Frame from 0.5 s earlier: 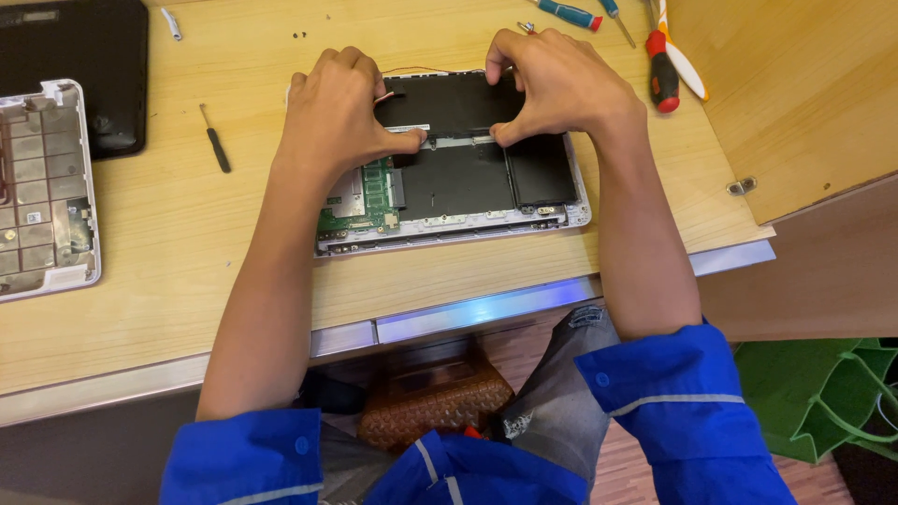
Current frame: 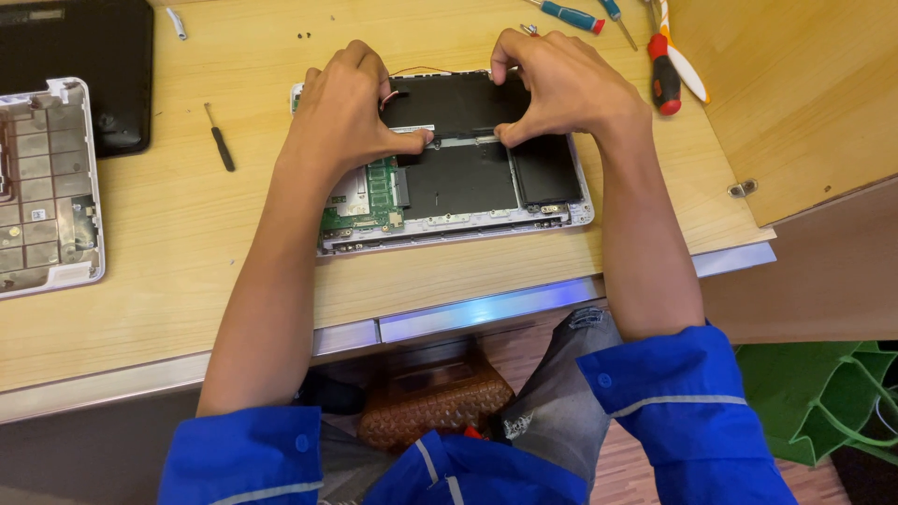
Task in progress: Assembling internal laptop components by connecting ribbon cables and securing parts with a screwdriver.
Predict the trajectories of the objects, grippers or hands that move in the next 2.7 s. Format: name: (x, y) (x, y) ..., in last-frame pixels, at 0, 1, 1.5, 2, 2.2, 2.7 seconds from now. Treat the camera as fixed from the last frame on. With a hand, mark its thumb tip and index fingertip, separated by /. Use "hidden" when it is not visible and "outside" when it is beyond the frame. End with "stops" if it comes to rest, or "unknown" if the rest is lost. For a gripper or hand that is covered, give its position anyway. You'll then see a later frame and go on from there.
black L-shaped laptop battery: (483, 109) (483, 109) (481, 110) (478, 109) (470, 113) (463, 112)
left hand: (424, 140)/(380, 103) (420, 141)/(379, 106) (420, 124)/(408, 84) (408, 120)/(405, 93) (369, 72)/(368, 52) (400, 94)/(383, 81)
right hand: (504, 138)/(505, 82) (504, 137)/(506, 94) (501, 139)/(512, 90) (514, 100)/(519, 75) (522, 62)/(516, 55) (482, 93)/(472, 54)

